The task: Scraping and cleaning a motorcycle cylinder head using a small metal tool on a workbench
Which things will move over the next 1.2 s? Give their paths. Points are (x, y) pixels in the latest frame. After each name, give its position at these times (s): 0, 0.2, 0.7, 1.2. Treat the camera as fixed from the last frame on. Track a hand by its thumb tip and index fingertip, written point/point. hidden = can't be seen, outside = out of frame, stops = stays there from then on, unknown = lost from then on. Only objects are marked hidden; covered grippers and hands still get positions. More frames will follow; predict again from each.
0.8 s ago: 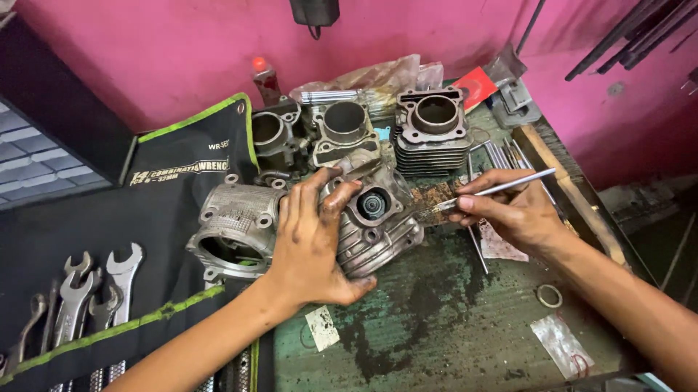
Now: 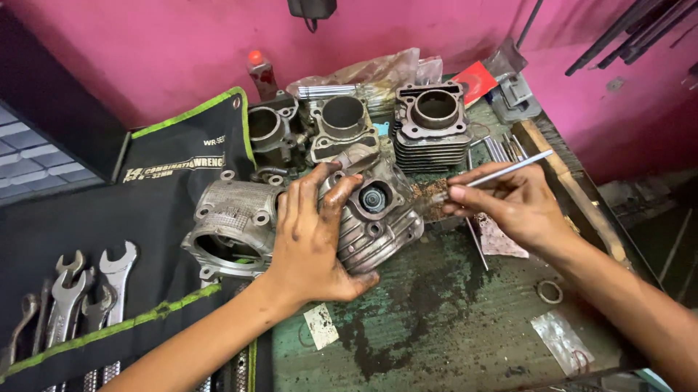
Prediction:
right hand: (452, 198)/(449, 187) (454, 204)/(452, 191) (455, 197)/(457, 186) (476, 185)/(452, 180)

